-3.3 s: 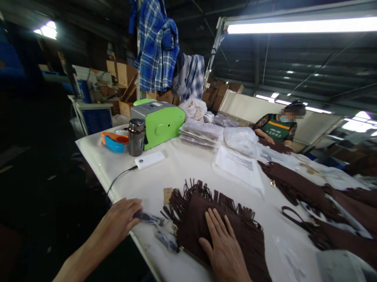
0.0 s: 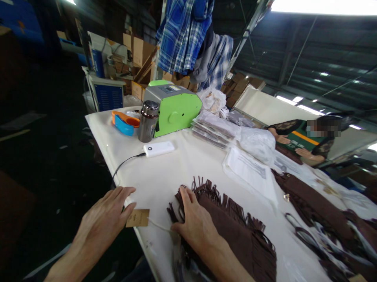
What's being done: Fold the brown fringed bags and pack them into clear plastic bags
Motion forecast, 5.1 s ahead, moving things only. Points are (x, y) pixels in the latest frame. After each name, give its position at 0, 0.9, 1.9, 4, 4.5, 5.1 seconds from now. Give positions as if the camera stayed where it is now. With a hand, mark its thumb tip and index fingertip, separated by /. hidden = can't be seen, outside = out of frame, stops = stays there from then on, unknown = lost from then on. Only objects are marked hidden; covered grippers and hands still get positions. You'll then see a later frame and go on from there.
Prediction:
brown fringed bag: (223, 239) (228, 249) (242, 257) (236, 250) (229, 249) (232, 248)
left hand: (134, 202)/(137, 192) (190, 213)/(190, 215) (208, 265)/(219, 254) unknown
right hand: (179, 225)/(181, 190) (190, 216)/(192, 214) (236, 239)/(230, 235) (224, 236)/(217, 235) (217, 228)/(213, 232) (223, 234)/(220, 236)

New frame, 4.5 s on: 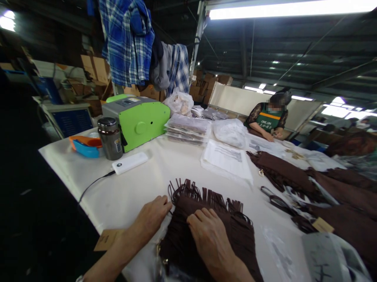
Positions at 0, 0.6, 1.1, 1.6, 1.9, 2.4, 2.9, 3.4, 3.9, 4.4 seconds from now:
brown fringed bag: (207, 239) (208, 237) (207, 238) (208, 237) (203, 233) (205, 219) (203, 223) (203, 233) (204, 226) (205, 228)
left hand: (163, 210)/(170, 213) (173, 216)/(180, 215) (170, 216)/(184, 205) (190, 220)/(197, 217) (174, 190)/(173, 182) (170, 192)/(173, 186) (176, 192)/(182, 190) (167, 202)/(173, 198) (176, 204)/(181, 203) (174, 204)/(179, 204)
right hand: (194, 223)/(190, 228) (199, 227)/(196, 230) (186, 224)/(184, 228) (239, 227)/(235, 227) (226, 217)/(221, 218) (176, 188)/(173, 182) (183, 188)/(182, 189) (207, 211)/(203, 215) (196, 208)/(190, 210) (189, 205)/(186, 202)

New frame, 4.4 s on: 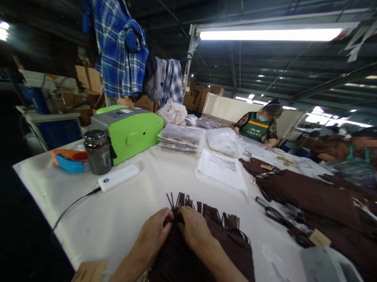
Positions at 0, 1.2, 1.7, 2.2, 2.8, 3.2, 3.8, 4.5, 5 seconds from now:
brown fringed bag: (199, 251) hidden hidden (205, 240) (195, 255) (196, 251) (200, 247) (200, 255) (204, 263)

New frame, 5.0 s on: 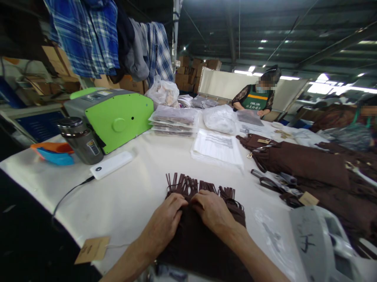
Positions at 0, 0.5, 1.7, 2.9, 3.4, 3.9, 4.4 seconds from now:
brown fringed bag: (199, 231) (201, 236) (201, 226) (198, 220) (197, 219) (198, 232) (195, 235)
left hand: (178, 212)/(190, 207) (162, 214)/(174, 212) (207, 227)/(214, 203) (188, 175)/(181, 175) (200, 190)/(201, 190) (161, 230)/(168, 225) (159, 203)/(170, 192)
right hand: (194, 204)/(191, 206) (190, 199)/(182, 198) (235, 202)/(225, 196) (215, 193)/(220, 185) (198, 193)/(199, 190) (216, 244)/(214, 247) (186, 202)/(176, 198)

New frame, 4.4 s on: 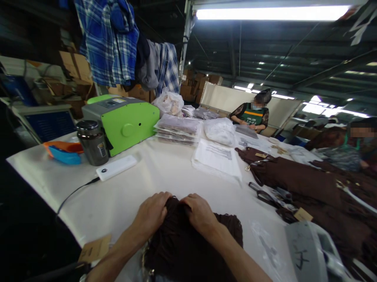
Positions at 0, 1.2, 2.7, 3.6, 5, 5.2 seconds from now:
brown fringed bag: (194, 243) (201, 249) (198, 250) (194, 245) (200, 242) (202, 245)
left hand: (161, 208)/(171, 199) (165, 255)/(180, 245) (165, 208)/(173, 198) (167, 209)/(180, 204) (183, 207)/(182, 191) (191, 235)/(195, 208)
right hand: (187, 208)/(177, 204) (184, 234)/(173, 224) (190, 244)/(190, 248) (187, 199)/(183, 198) (239, 204)/(234, 197) (214, 234)/(216, 211)

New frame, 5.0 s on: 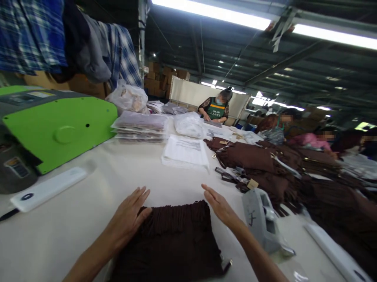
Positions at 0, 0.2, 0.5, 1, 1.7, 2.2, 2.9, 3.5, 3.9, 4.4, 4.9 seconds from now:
brown fringed bag: (171, 241) (172, 244) (172, 240) (172, 245) (172, 244) (172, 247) (173, 248) (173, 246) (169, 249) (164, 250) (164, 248)
left hand: (150, 211)/(150, 194) (161, 237)/(165, 208) (159, 238)/(163, 209) (174, 226)/(181, 210) (189, 216)/(197, 221) (178, 226)/(190, 228) (171, 222)/(186, 212) (173, 237)/(189, 223) (141, 220)/(151, 210) (119, 239)/(136, 218) (133, 221)/(141, 223)
right hand: (204, 192)/(202, 186) (184, 228)/(186, 204) (179, 268)/(175, 238) (192, 216)/(191, 219) (207, 210)/(201, 203) (203, 215)/(197, 214) (204, 218)/(193, 225) (203, 215)/(188, 213) (192, 214)/(182, 208) (165, 223)/(147, 223) (157, 221)/(141, 235)

